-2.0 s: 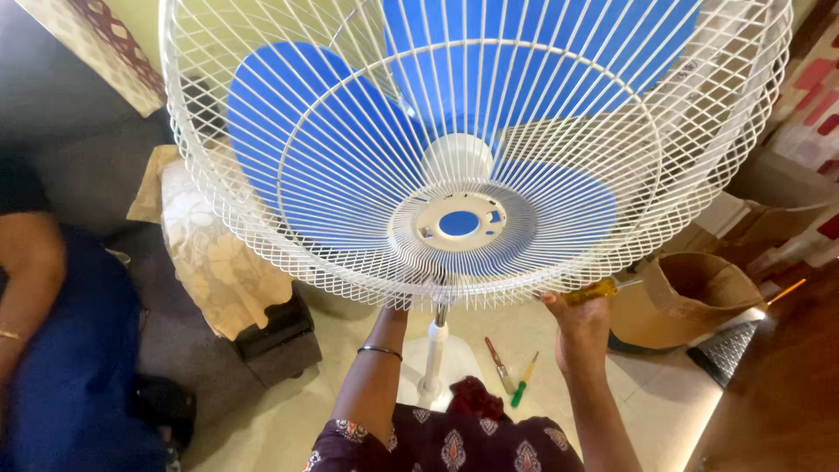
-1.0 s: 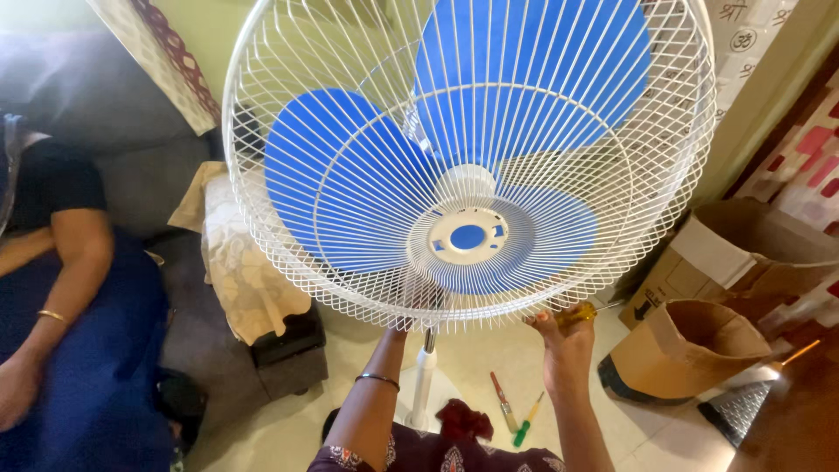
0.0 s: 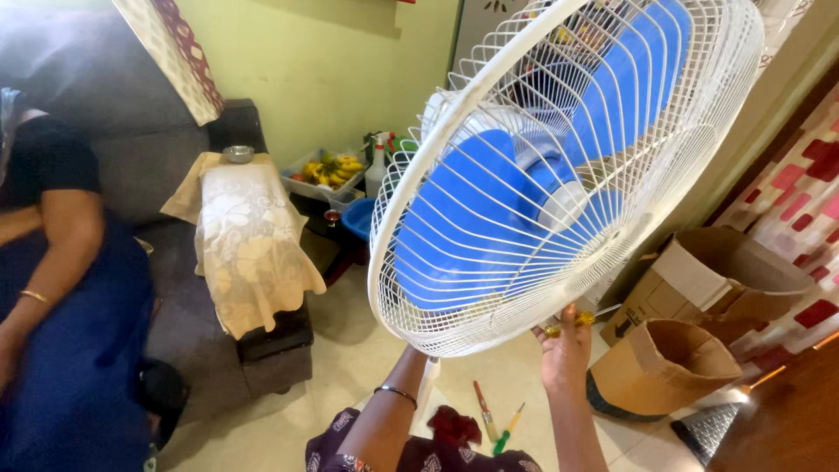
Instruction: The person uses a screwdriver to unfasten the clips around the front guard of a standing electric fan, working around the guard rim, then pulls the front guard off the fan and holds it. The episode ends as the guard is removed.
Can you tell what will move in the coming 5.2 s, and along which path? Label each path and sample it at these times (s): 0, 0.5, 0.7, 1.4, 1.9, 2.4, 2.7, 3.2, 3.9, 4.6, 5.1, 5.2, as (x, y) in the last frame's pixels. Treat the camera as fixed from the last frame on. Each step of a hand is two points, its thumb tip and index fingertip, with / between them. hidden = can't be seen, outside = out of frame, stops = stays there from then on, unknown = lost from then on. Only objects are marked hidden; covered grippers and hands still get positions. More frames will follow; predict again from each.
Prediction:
white standing fan with blue blades: (557, 199) (557, 199) (544, 202) (556, 204) (540, 204) (542, 209) (539, 202) (543, 199) (538, 201) (541, 195) (543, 202) (545, 202)
yellow-handled screwdriver: (581, 319) (574, 319) (562, 341) (573, 337) (553, 338) (553, 343) (557, 335) (701, 257) (717, 273) (675, 113) outside outside
left hand: (458, 300)/(459, 291) (450, 290)/(452, 281) (452, 288)/(454, 279) (422, 290)/(430, 283) (436, 275)/(445, 276) (303, 232)/(325, 227) (306, 157)/(294, 137) (395, 81)/(390, 79) (439, 18)/outside (532, 20)/outside (538, 26)/outside (539, 24)/outside
right hand: (571, 310)/(564, 296) (559, 322)/(563, 317) (537, 334)/(551, 331) (567, 326)/(566, 326) (538, 336)/(541, 325) (536, 340)/(543, 330) (541, 333)/(547, 330) (680, 241)/(685, 250) (694, 259)/(691, 266) outside/(820, 133) outside outside

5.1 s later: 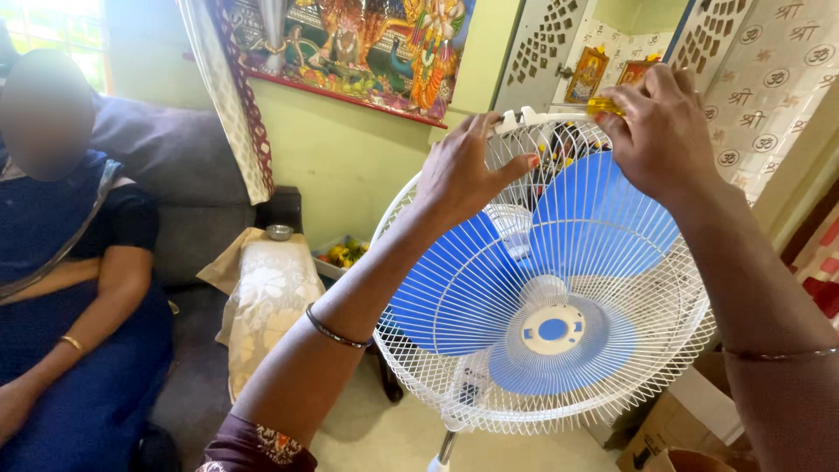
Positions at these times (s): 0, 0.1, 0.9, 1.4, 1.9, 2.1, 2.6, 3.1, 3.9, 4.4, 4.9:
yellow-handled screwdriver: (600, 105) (601, 104) (591, 105) (588, 105) (585, 104) (581, 101) (580, 105) stops
right hand: (598, 121)/(613, 97) (596, 121)/(605, 98) (590, 128)/(601, 101) (602, 119)/(589, 103) (596, 116)/(591, 100) (597, 114)/(599, 99) (596, 117)/(590, 95) (607, 111)/(589, 99) (601, 115)/(599, 90) (618, 115)/(602, 90) (616, 120)/(606, 93)

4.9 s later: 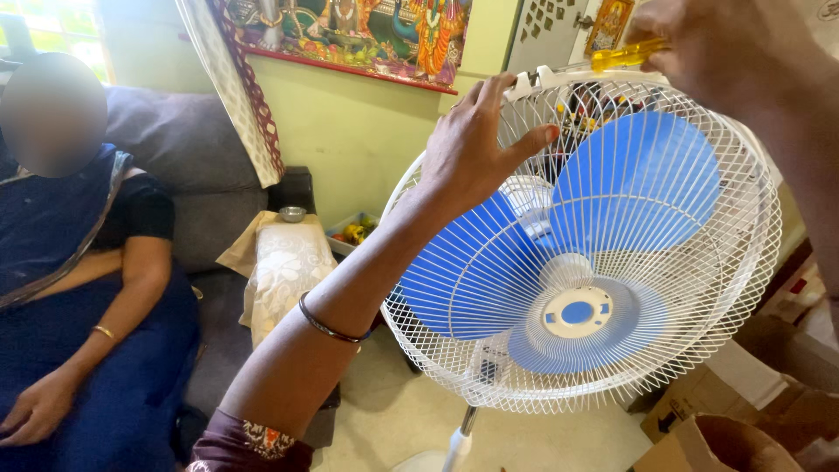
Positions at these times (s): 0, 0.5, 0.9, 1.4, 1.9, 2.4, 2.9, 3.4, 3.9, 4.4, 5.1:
right hand: (653, 71)/(641, 38) (666, 53)/(646, 34) (648, 58)/(642, 26) (651, 47)/(640, 27) (651, 60)/(617, 22) (651, 69)/(647, 31) (650, 58)/(645, 33) (647, 66)/(651, 36) (654, 55)/(649, 35) (633, 33)/(632, 19) (627, 61)/(631, 42)

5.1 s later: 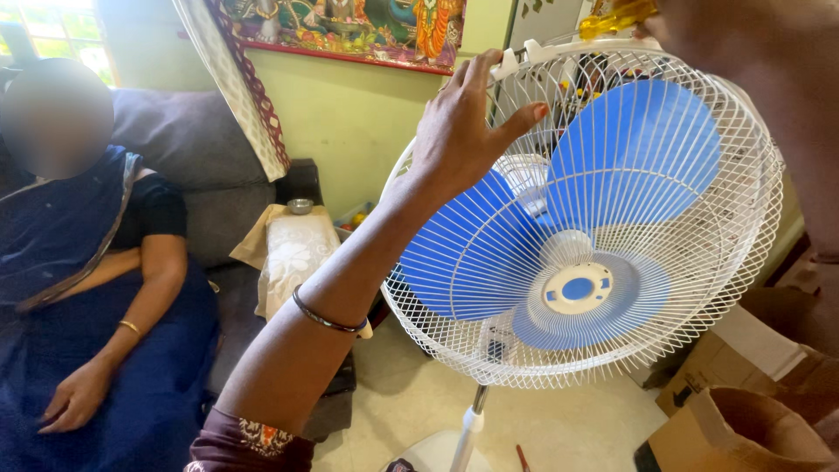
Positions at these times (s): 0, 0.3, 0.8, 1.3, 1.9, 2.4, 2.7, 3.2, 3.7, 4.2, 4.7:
yellow-handled screwdriver: (596, 26) (596, 26) (598, 29) (600, 26) (598, 25) (602, 24) (605, 22) (650, 12) (754, 122) (670, 281) (583, 310)
left hand: (546, 112)/(491, 51) (545, 114)/(492, 53) (543, 113)/(490, 52) (546, 112)/(493, 51) (546, 113)/(492, 53) (550, 112)/(493, 50) (551, 113)/(495, 49) (548, 115)/(493, 51) (556, 123)/(502, 53) (539, 125)/(491, 65) (504, 117)/(470, 71)
right hand: (622, 28)/(626, 8) (639, 34)/outside (628, 34)/(629, 0) (629, 10)/outside (630, 26)/outside (646, 32)/(652, 15) (629, 30)/(638, 2) (667, 38)/(687, 35) (685, 157)/(751, 112) (605, 292)/(674, 265) (540, 319)/(581, 303)

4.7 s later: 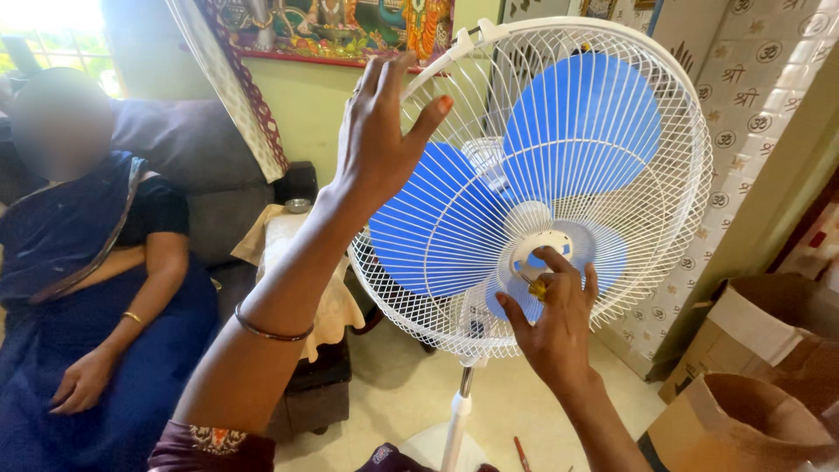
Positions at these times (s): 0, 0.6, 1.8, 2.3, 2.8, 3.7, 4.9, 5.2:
white standing fan with blue blades: (528, 219) (527, 228) (531, 223) (527, 229) (535, 233) (534, 232) (535, 227) (541, 231)
yellow-handled screwdriver: (539, 287) (526, 283) (650, 96) (595, 100) (618, 173) (560, 278) (617, 290) (674, 92)
left hand: (446, 101)/(414, 58) (476, 41)/(474, 18) (478, 95)/(440, 46) (489, 56)/outside (494, 53)/(471, 73) (489, 52)/(473, 68) (481, 53)/(460, 68) (495, 106)/(468, 74)
right hand: (500, 298)/(536, 280) (477, 313)/(522, 279) (598, 115)/(645, 121) (531, 131)/(588, 79) (555, 185)/(601, 171) (496, 279)/(542, 284) (592, 275)/(596, 280) (642, 91)/(665, 107)

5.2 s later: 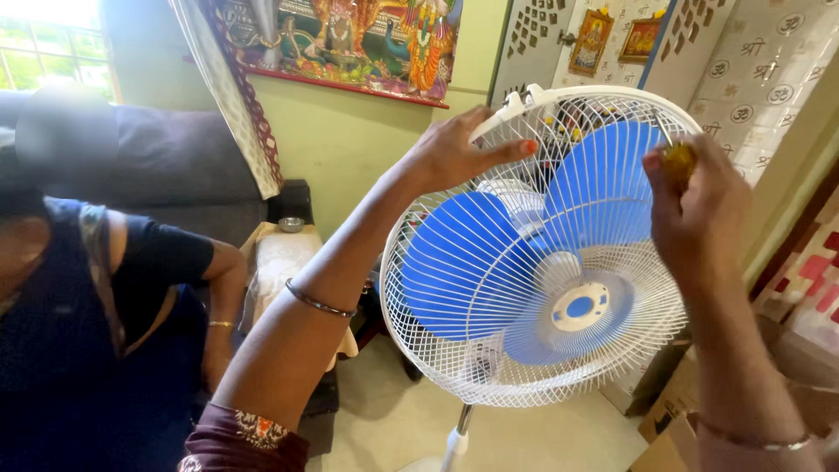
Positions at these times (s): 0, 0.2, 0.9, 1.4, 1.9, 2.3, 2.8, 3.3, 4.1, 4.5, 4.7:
white standing fan with blue blades: (556, 267) (560, 268) (553, 263) (553, 264) (555, 265) (554, 264) (554, 265) (557, 267) (549, 244) (555, 257) (557, 258)
yellow-handled screwdriver: (676, 157) (636, 77) (597, 77) (589, 79) (589, 80) (585, 72) (585, 70) (583, 249) outside (528, 396) (538, 378)
left hand: (525, 157)/(491, 122) (524, 158)/(499, 105) (518, 154)/(494, 96) (519, 156)/(493, 96) (519, 157)/(492, 101) (518, 159)/(490, 102) (519, 163)/(492, 101) (511, 163)/(494, 109) (409, 371)/(414, 352) (415, 344)/(421, 338) (415, 347)/(423, 341)
right hand: (650, 155)/(666, 168) (630, 87)/(640, 76) (598, 96)/(605, 73) (582, 94)/(583, 75) (600, 87)/(590, 64) (595, 88)/(586, 59) (588, 79)/(583, 53) (639, 97)/(645, 98) outside/(555, 463) (510, 373)/(528, 340) (524, 357)/(549, 323)

